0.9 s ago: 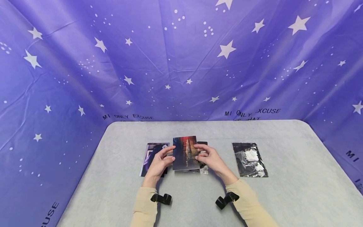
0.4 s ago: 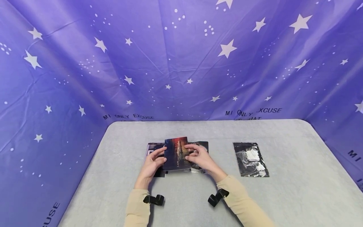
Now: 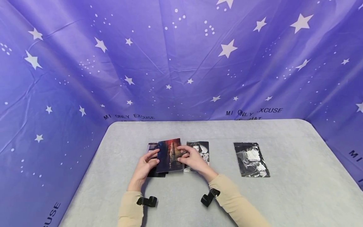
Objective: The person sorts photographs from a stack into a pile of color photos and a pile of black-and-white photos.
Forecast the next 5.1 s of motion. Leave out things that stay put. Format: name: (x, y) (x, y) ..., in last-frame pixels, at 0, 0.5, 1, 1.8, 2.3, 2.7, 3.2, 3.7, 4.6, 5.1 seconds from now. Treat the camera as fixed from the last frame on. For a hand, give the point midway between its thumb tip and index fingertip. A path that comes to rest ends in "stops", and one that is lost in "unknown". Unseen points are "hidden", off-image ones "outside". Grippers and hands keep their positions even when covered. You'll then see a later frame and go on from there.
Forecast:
color photo of a red and blue night scene: (170, 155) (159, 159) (156, 160) stops
left hand: (161, 156) (151, 160) (147, 161) (149, 160) (152, 158) (155, 158) (161, 156) (170, 156) (187, 155) (189, 155)
right hand: (180, 155) (169, 161) (166, 160) (168, 159) (174, 156) (180, 155) (192, 152) (202, 153) (211, 156) (213, 156)

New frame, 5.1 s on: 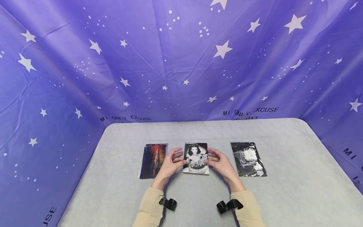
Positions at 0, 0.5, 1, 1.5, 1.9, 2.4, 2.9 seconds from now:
black-and-white portrait photo of a woman: (196, 158) (201, 159) (209, 157) (221, 158) (232, 158) (243, 159) (247, 159)
left hand: (186, 156) (191, 159) (200, 157) (212, 157) (223, 157) (235, 158) (239, 158)
right hand: (210, 156) (213, 157) (221, 154) (233, 155) (243, 156) (253, 157) (257, 157)

